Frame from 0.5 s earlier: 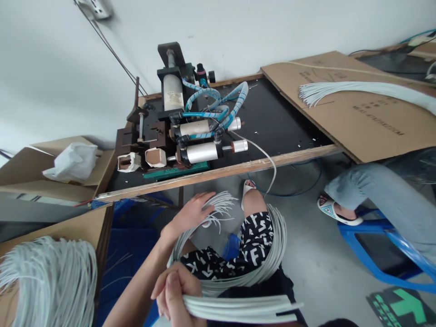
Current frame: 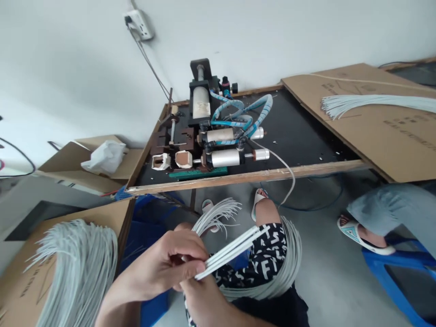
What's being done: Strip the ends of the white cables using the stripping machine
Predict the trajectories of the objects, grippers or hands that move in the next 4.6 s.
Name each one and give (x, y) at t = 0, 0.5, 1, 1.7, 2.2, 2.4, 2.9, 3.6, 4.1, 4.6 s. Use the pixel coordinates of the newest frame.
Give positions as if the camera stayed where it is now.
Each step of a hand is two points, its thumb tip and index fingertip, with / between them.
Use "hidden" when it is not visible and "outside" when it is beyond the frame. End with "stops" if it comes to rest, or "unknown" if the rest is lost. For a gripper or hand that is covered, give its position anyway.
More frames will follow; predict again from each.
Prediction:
bundle of white cables: (221, 262) (179, 286) (169, 291) (172, 283) (213, 266) (212, 265) (215, 267) (174, 283) (173, 278) (177, 277)
single white cable: hidden (174, 218) (181, 213) (178, 210) hidden hidden hidden hidden hidden hidden
single white cable: hidden hidden hidden hidden (198, 204) (196, 208) (190, 218) (180, 211) stops
left hand: (209, 259)/(209, 275) (172, 192)/(179, 199) (177, 184)/(183, 189) (177, 183)/(184, 186) (184, 218)/(191, 207) (187, 241)/(202, 222) (188, 229)/(194, 235) (178, 182)/(183, 190) (176, 180)/(182, 190) (175, 180)/(180, 190)
right hand: (175, 265)/(180, 273) (213, 237)/(199, 230) (208, 247)/(198, 244) (203, 247)/(189, 257) (192, 246)/(177, 269) (193, 245)/(182, 269) (187, 244)/(176, 242) (208, 240)/(198, 243) (207, 240)/(196, 251) (208, 241)/(196, 253)

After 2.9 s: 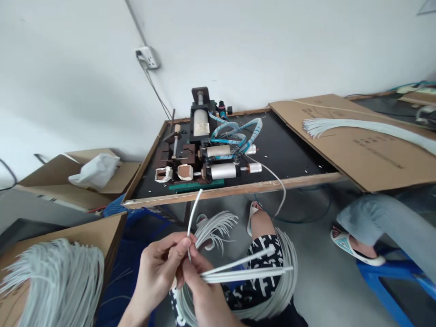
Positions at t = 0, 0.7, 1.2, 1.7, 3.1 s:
bundle of white cables: (215, 277) (172, 299) (171, 293) (175, 292) (229, 286)
single white cable: (189, 229) (178, 223) (177, 223) (176, 223) hidden
left hand: (188, 239)/(193, 246) (177, 194)/(182, 202) (176, 193)/(181, 202) (175, 192)/(179, 202) (216, 247)/(219, 262)
right hand: (187, 254)/(175, 254) (207, 251)/(196, 255) (206, 251)/(194, 264) (207, 251)/(194, 266) (199, 261)/(196, 254)

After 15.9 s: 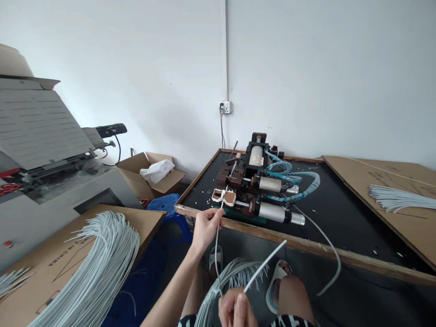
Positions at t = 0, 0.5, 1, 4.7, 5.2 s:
bundle of white cables: hidden hidden (212, 320) hidden outside
left hand: (225, 209)/(226, 219) (229, 216)/(230, 227) (258, 246)/(263, 245) (246, 281)/(244, 268) (249, 305)/(245, 271)

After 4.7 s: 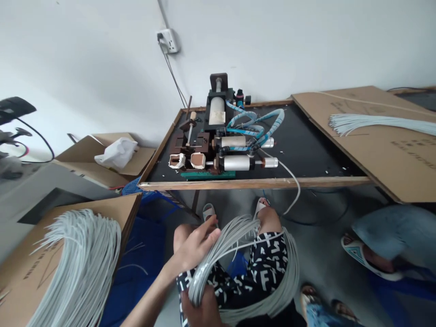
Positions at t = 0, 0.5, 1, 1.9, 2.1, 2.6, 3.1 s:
bundle of white cables: hidden (179, 305) (173, 288) (154, 300) (149, 315) outside (200, 318)
left hand: (221, 231)/(220, 221) (225, 248)/(223, 222) (237, 250)/(238, 238) (187, 272)/(168, 277) (181, 276)/(164, 281) (170, 276)/(153, 286) (206, 271)/(209, 271)

